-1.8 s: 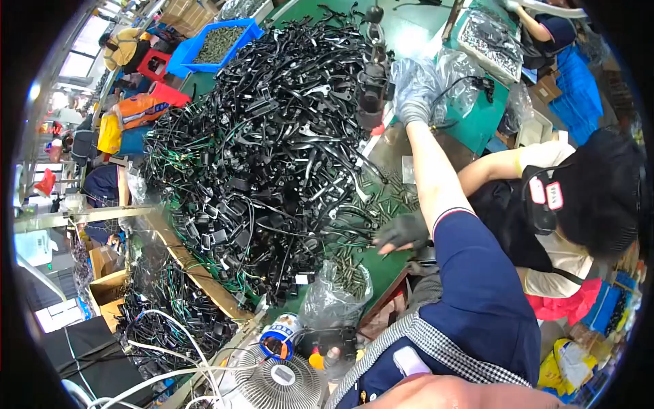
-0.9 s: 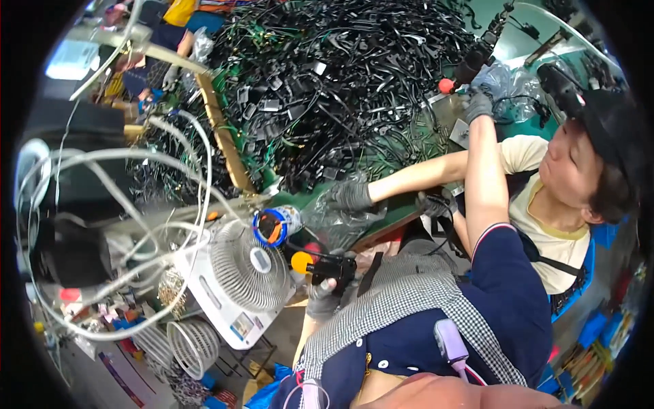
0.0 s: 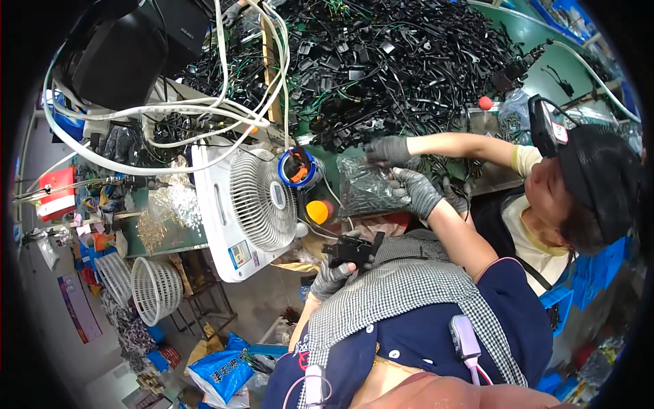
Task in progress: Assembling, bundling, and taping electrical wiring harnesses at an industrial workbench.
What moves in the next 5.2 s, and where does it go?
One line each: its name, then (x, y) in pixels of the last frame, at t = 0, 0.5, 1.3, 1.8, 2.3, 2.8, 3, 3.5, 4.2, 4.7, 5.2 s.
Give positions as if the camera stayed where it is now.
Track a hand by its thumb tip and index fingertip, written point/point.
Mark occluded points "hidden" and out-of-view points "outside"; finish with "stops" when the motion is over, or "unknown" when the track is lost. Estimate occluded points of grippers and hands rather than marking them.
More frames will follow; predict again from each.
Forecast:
black brake lever housing with cable: (347, 245) (350, 250) (340, 254) (336, 249) (336, 247) (331, 262) (324, 273) (325, 272) (326, 265) (344, 230) (332, 238)
clear plastic bag of bolts: (369, 186) (367, 196) (373, 181) (379, 176) stops
right hand: (395, 168)/(393, 175) (391, 179)/(390, 187) (391, 170)/(389, 177) (392, 154)/(397, 154) (373, 175)/(375, 171) (325, 197)/(320, 191) (318, 191)/(317, 188) (325, 189)/(325, 188) (327, 188)/(327, 183) (456, 119)/(456, 121) (424, 113)/(428, 120)

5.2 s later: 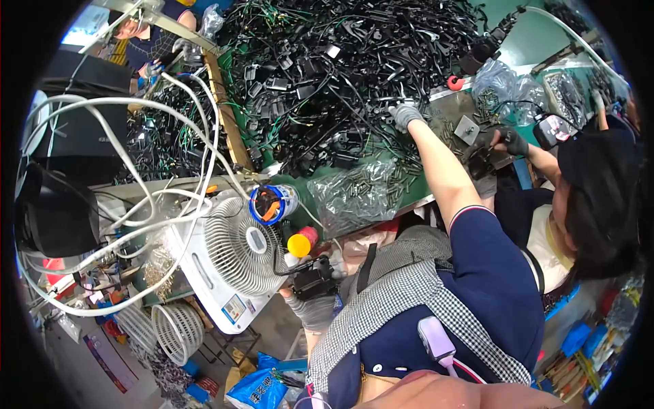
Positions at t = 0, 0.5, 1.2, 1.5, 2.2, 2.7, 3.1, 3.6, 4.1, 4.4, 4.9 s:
black brake lever housing with cable: (313, 278) (312, 281) (318, 254) (318, 256) (322, 256) (320, 258) (307, 258) (308, 256) (316, 259) (318, 257) (323, 265)
black brake lever blade: hidden (380, 167) (352, 226) (350, 227) (355, 228) (354, 231) (371, 240) (376, 227) (367, 241) stops
left hand: (280, 291)/(306, 257) (285, 285)/(307, 261) (293, 249)/(321, 232) (294, 250)/(323, 234) (296, 253)/(331, 238) (292, 255)/(324, 237) (282, 254)/(307, 235) (281, 252)/(311, 234) (286, 255)/(318, 237) (287, 255)/(319, 236) (293, 258)/(338, 240)
right hand: (390, 108)/(396, 114) (378, 175)/(379, 173) (352, 249)/(350, 242) (349, 250)/(348, 243) (350, 253)/(348, 250) (352, 253)/(349, 250) (373, 244)/(366, 235) (376, 234)/(370, 223) (369, 236)/(365, 225) (369, 237)/(365, 224) (369, 243)/(363, 230)

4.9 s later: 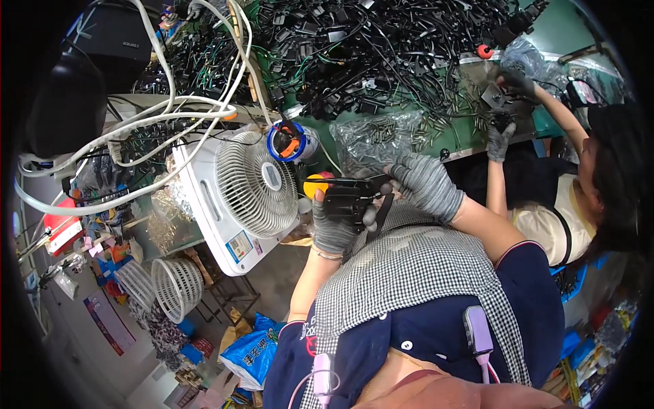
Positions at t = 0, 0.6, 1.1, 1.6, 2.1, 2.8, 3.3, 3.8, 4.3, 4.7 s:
black brake lever housing with cable: (345, 199) (340, 203) (329, 212) (316, 254) (294, 265) (293, 238) (297, 238) (325, 223) (332, 220) (335, 213)
black brake lever blade: (393, 177) (397, 176) (391, 180) (363, 160) (306, 153) (300, 150) (307, 150) (359, 156) (369, 202) (363, 193)
left hand: (314, 188)/(363, 176) (315, 196)/(361, 179) (295, 207)/(352, 179) (300, 268)/(315, 246) (290, 246)/(316, 208) (259, 256)/(283, 184) (271, 265)/(279, 192) (312, 247)/(329, 187) (302, 222)/(344, 192) (304, 210)/(346, 178)
right hand: (396, 182)/(390, 167) (443, 139)/(442, 138) (441, 121)/(440, 116) (433, 124)/(433, 118) (432, 125)/(430, 115) (312, 210)/(311, 192) (328, 204)/(318, 190) (345, 210)/(340, 193) (358, 220)/(358, 201) (355, 199)/(351, 194)

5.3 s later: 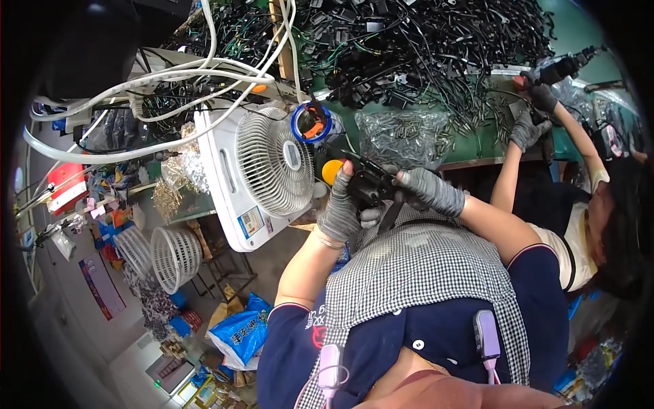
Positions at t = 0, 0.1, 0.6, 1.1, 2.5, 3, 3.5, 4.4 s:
black brake lever housing with cable: (368, 184) (366, 183) (366, 146) (393, 147) (409, 149) (395, 147) hidden hidden
black brake lever blade: (393, 180) (399, 183) (385, 177) (405, 185) (414, 188) (403, 183) hidden hidden
left hand: (340, 161)/(390, 172) (339, 159)/(389, 171) (350, 109)/(368, 119) (381, 139)/(393, 132) (406, 127)/(400, 131) (383, 115)/(377, 119) (405, 92)/(403, 88) (333, 169)/(360, 151)
right hand: (396, 176)/(391, 197) (404, 164)/(391, 190) (382, 135)/(379, 140) (413, 158)/(399, 148) (424, 153)/(415, 130) (422, 162)/(406, 144) (497, 70)/(501, 73) (420, 109)/(419, 102)

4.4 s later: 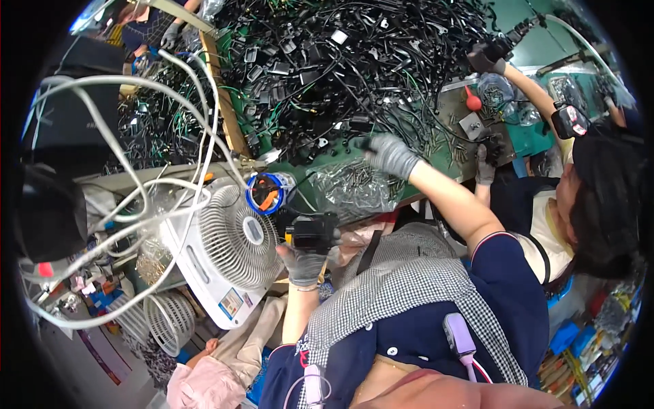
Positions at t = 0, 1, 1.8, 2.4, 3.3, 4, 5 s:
black brake lever housing with cable: (313, 232) (325, 236) (324, 249) (300, 244) (306, 242) (305, 241) (326, 237)
black brake lever blade: (366, 147) (353, 214) (329, 203) (311, 195) (370, 156) (365, 175) (360, 231)
left hand: (290, 249)/(313, 221) (299, 230)/(329, 216) (303, 250)/(321, 231) (281, 244)/(293, 229) (284, 246)/(304, 224) (283, 242)/(307, 221) (294, 233)/(314, 220)
right hand: (368, 154)/(366, 146) (346, 233)/(346, 223) (337, 152)/(337, 148) (306, 212)/(298, 203) (354, 170)/(355, 164) (368, 180)/(361, 173) (351, 236)/(350, 221)

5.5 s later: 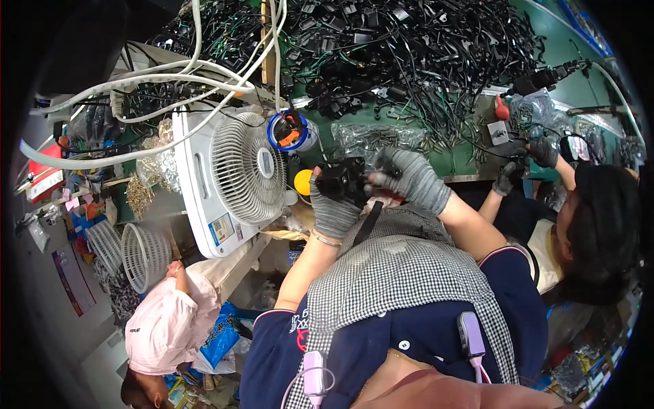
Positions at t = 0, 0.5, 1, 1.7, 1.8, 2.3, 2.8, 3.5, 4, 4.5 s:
black brake lever housing with cable: (342, 180) (342, 185) (346, 198) (346, 191) (345, 193) (347, 196) (341, 200) (353, 185) (428, 62) hidden
black brake lever blade: (389, 172) (391, 177) (380, 188) (388, 180) (386, 172) (373, 186) (369, 196) (386, 191) (438, 94) hidden
left hand: (318, 168)/(347, 161) (315, 172)/(346, 162) (322, 177)/(366, 183) (332, 178)/(361, 183) (333, 175)/(358, 179) (329, 190)/(362, 178) (316, 186)/(358, 174) (332, 158)/(373, 178) (331, 128)/(350, 131) (325, 106)/(322, 92)
right hand: (372, 181)/(374, 170) (391, 172)/(382, 154) (385, 194)/(383, 180) (425, 158)/(428, 157) (417, 154)/(418, 152) (367, 193)/(369, 183) (365, 193)/(358, 186) (376, 201)/(370, 194) (438, 105)/(441, 109) (436, 86)/(433, 84)

